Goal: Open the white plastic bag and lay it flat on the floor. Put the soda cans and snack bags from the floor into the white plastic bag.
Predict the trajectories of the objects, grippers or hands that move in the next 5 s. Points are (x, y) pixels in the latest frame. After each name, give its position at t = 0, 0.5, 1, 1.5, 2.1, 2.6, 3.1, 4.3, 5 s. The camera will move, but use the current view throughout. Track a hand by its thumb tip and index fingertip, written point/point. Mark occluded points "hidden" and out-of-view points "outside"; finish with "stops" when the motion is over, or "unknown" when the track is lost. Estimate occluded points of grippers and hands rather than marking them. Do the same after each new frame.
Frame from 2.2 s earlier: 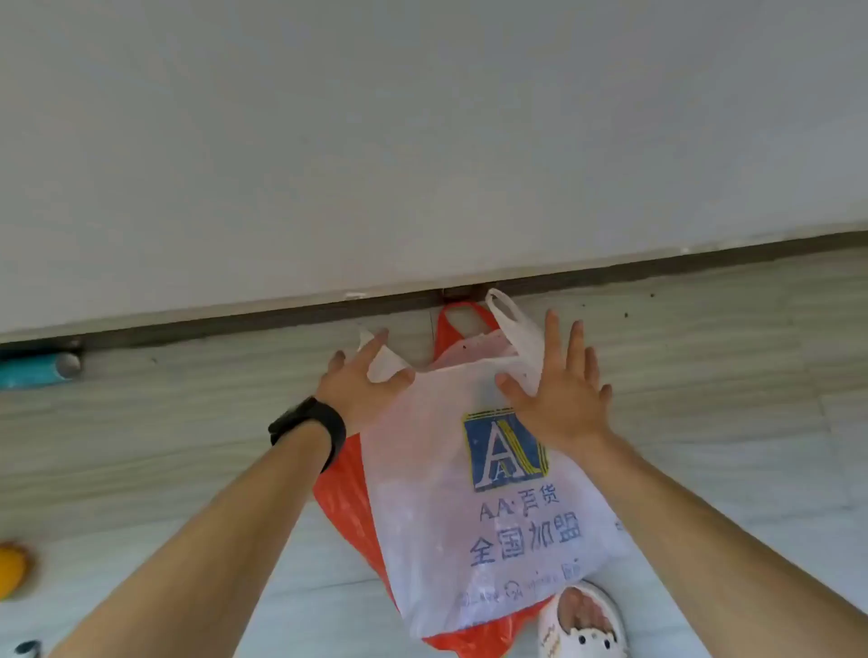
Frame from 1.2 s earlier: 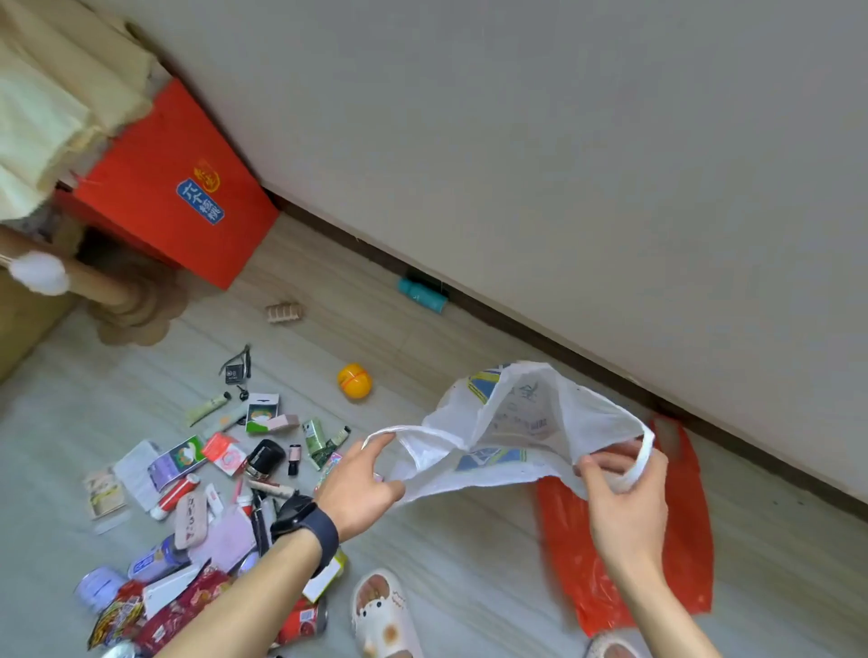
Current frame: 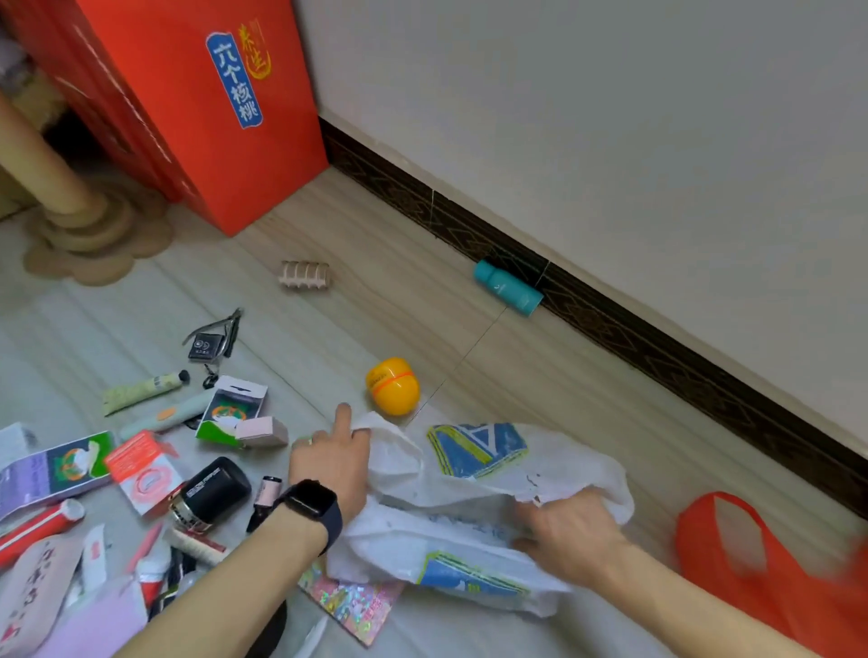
white plastic bag with blue logo: (475, 513) (489, 515) (509, 549) (511, 529) (588, 545) (562, 517) stops
left hand: (357, 471)/(355, 435) (457, 569)/(465, 549) (425, 446)/(452, 402) (491, 484)/(514, 457) (507, 554)/(521, 520) outside outside outside outside/(412, 629)
right hand: (524, 564)/(531, 527) (505, 547)/(497, 492) (608, 647)/(570, 533) (579, 576)/(546, 513) (631, 568)/(609, 523) outside outside outside outside/(564, 612)

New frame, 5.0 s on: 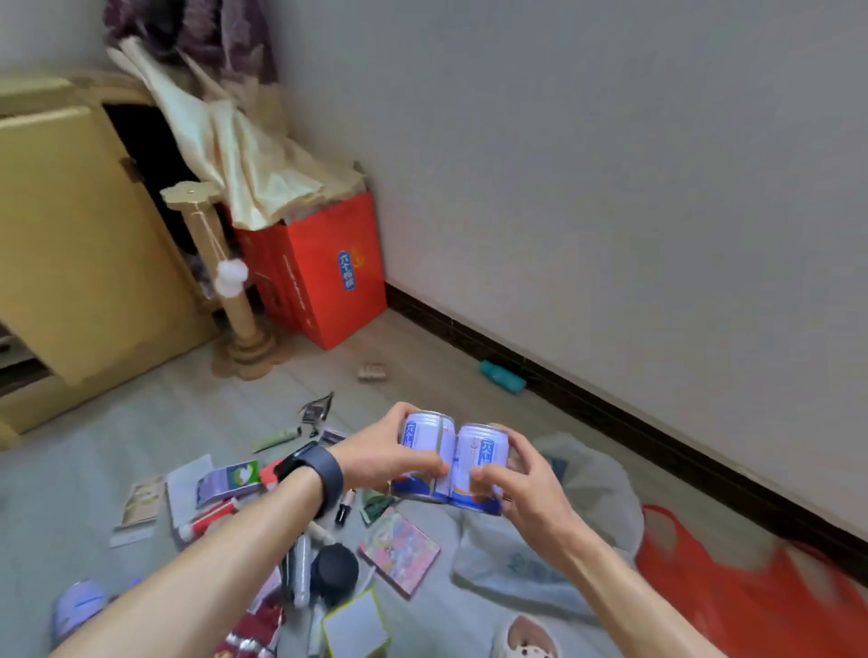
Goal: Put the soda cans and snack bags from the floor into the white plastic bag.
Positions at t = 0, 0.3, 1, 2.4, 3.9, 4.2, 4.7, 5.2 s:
lavender drink can: (425, 452) (493, 527) (514, 475) hidden hidden hidden hidden hidden
lavender drink can: (479, 465) (545, 531) (538, 480) hidden hidden hidden hidden hidden
lavender drink can: outside outside outside outside outside (92, 656) (158, 491) (393, 411)
lavender drink can: (168, 579) (168, 579) (168, 579) (168, 579) (149, 558) (185, 531) (300, 473) (459, 393)
maroon instant noodle packet: outside outside outside outside (236, 651) stops
left hand: (443, 470)/(431, 427) (514, 535)/(510, 469) (494, 479)/(495, 458) outside outside outside (143, 459)/(147, 487) (417, 416)/(427, 404)
right hand: (474, 483)/(481, 439) (532, 536)/(547, 496) (531, 509)/(546, 469) outside/(132, 650) (139, 577)/(160, 531) (164, 563)/(181, 500) (284, 524)/(293, 456) (439, 420)/(466, 385)

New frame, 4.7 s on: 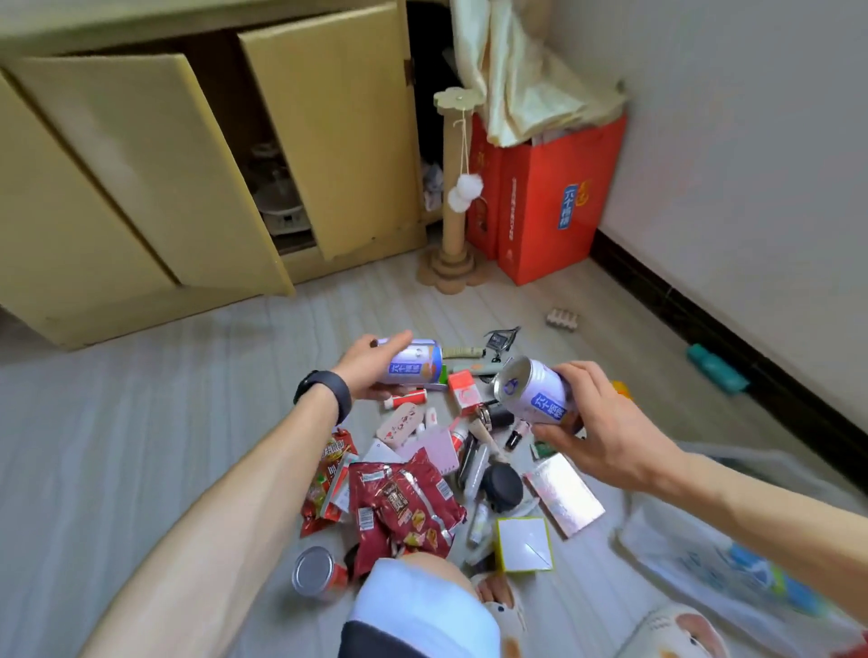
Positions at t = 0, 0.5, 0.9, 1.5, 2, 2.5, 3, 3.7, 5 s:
white plastic bag with blue logo: (746, 549) (746, 549) (746, 549) (746, 549) (728, 554) (722, 545) stops
lavender drink can: (411, 362) (691, 366) (761, 461) (728, 516) (689, 507) stops
lavender drink can: (534, 391) (756, 371) (784, 591) (753, 553) (725, 559) stops
red can with white lid: (320, 574) (320, 574) (320, 574) (320, 574) (320, 574) (320, 574) (320, 574) (340, 568) (657, 420)
maroon instant noodle packet: (418, 502) (418, 502) (418, 502) (418, 502) (418, 502) (418, 502) (418, 502) (416, 488) (737, 480)
left hand: (413, 333)/(404, 356) (736, 380)/(725, 370) (810, 492)/(756, 441) (742, 543)/(728, 490) (675, 564)/(697, 485) (647, 441)/(645, 409) (349, 467)/(344, 445) (346, 576)/(340, 531) (663, 442)/(672, 415)
right hand: (534, 430)/(547, 374) (767, 393)/(795, 365) (800, 585)/(810, 565) (733, 545)/(774, 536) (755, 604)/(805, 539) (705, 487)/(686, 454) (437, 442)/(421, 420) (387, 533)/(397, 472) (773, 483)/(784, 457)

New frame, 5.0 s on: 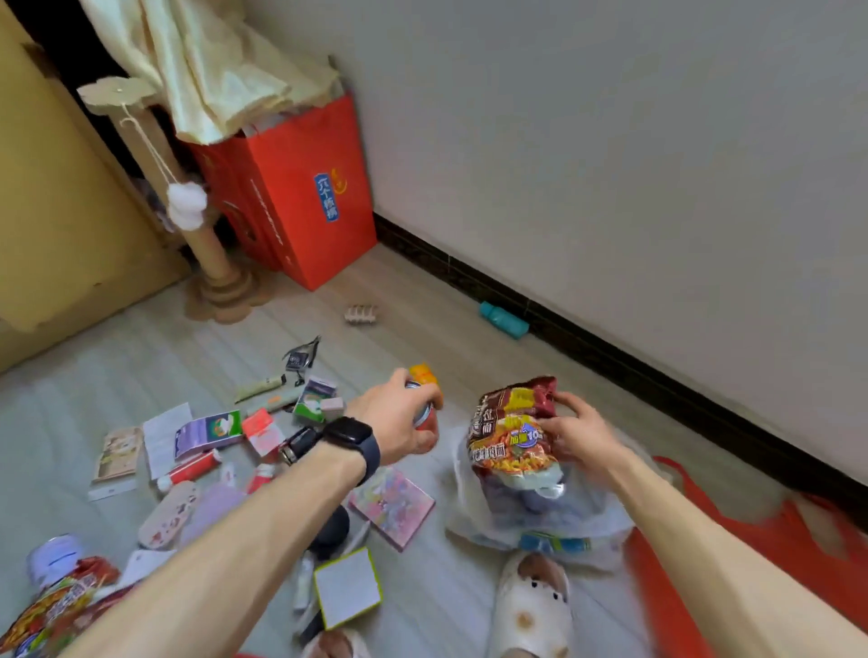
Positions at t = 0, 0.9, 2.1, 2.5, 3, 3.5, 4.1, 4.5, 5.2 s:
white plastic bag with blue logo: (542, 509) (542, 509) (530, 490) (528, 499) (539, 454) (518, 471) (519, 471) (512, 486) (532, 477)
red can with white lid: (423, 411) (586, 497) (512, 478) stops
maroon instant noodle packet: (514, 433) (538, 446) (541, 444) (522, 433) stops
left hand: (431, 433)/(434, 401) (509, 491)/(506, 478) (474, 485)/(479, 442) (471, 432)/(465, 419) (472, 335)/(491, 298) (461, 427)/(462, 408) (509, 435)/(484, 449) (428, 456)/(457, 423) (481, 468)/(485, 417)
right hand: (536, 428)/(541, 398) (554, 517)/(575, 492) (552, 482)/(571, 455) (630, 495)/(638, 452) (699, 367)/(674, 391) (673, 443)/(663, 448) (544, 427)/(544, 402) (619, 493)/(600, 429) (590, 501)/(589, 453)

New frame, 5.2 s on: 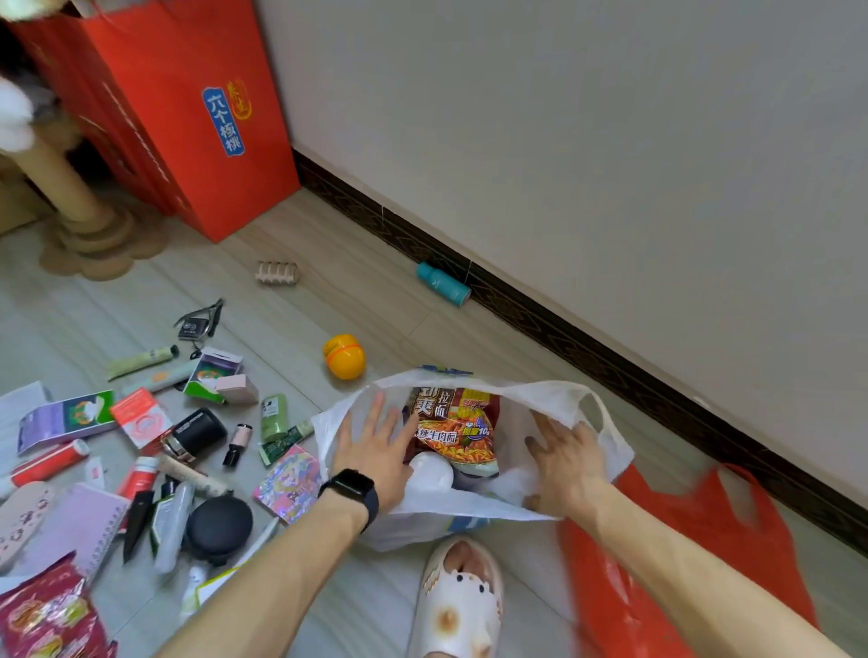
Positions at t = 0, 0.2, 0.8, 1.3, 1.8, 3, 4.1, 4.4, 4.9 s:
lavender drink can: hidden hidden outside outside outside outside (428, 425) (464, 428) (505, 447)
red can with white lid: outside outside outside outside outside (64, 636) (541, 435) (506, 479) (509, 484)
maroon instant noodle packet: (52, 613) (52, 613) outside outside outside outside stops
left hand: (406, 458)/(412, 400) (371, 455)/(406, 392) (272, 454)/(307, 369) outside outside outside (426, 457)/(399, 396) (478, 452)/(443, 403) (528, 465)/(495, 429)
right hand: (523, 491)/(526, 436) (551, 470)/(539, 398) (403, 476)/(385, 403) (45, 596)/(19, 545) outside (106, 636)/(66, 582) (530, 467)/(543, 411) (496, 500)/(506, 442) (485, 485)/(508, 444)

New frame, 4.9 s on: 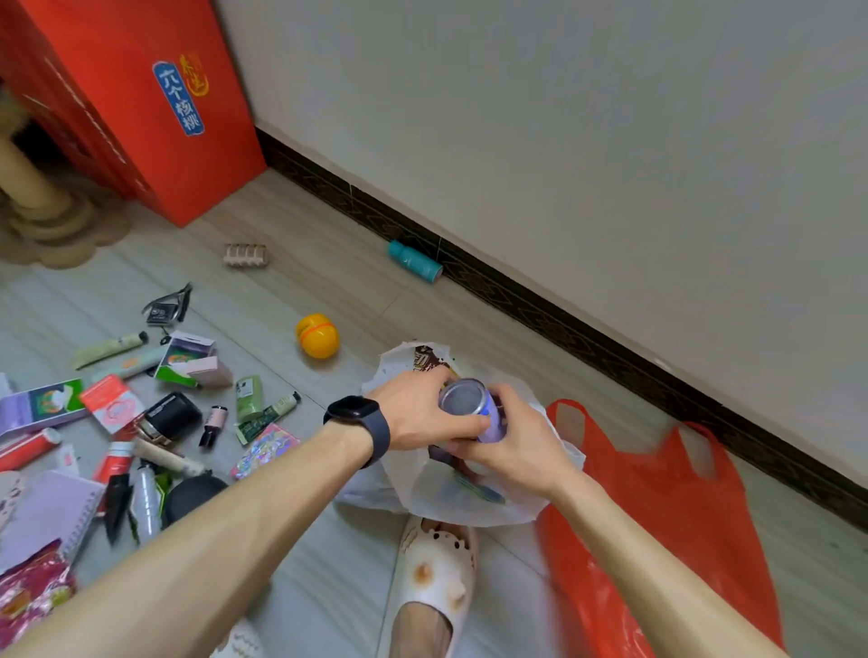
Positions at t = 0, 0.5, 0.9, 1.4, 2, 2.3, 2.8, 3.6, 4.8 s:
white plastic bag with blue logo: (458, 454) (453, 442) (451, 441) (440, 440) (444, 418) (448, 428) (449, 442) stops
lavender drink can: (471, 410) (487, 401) (499, 416) (512, 433) (512, 433) (512, 433) (512, 433) (512, 433) hidden
maroon instant noodle packet: outside outside outside outside outside outside outside outside (11, 650)
white box with yellow-green edges: (235, 573) (235, 573) (235, 573) (235, 573) (235, 573) (235, 573) (235, 573) (235, 573) (210, 563)
left hand: (488, 422)/(460, 393) (386, 420)/(378, 403) (370, 424)/(375, 404) (370, 384)/(407, 351) (326, 437)/(376, 407) (319, 401)/(380, 348) (390, 400)/(393, 368) (368, 448)/(398, 383) outside
right hand: (449, 443)/(472, 405) (489, 415)/(498, 378) (497, 424)/(481, 413) (542, 390)/(532, 397) (568, 400)/(562, 414) (615, 362)/(602, 374) (487, 404)/(508, 346) (487, 481)/(480, 416) (180, 602)/(173, 545)

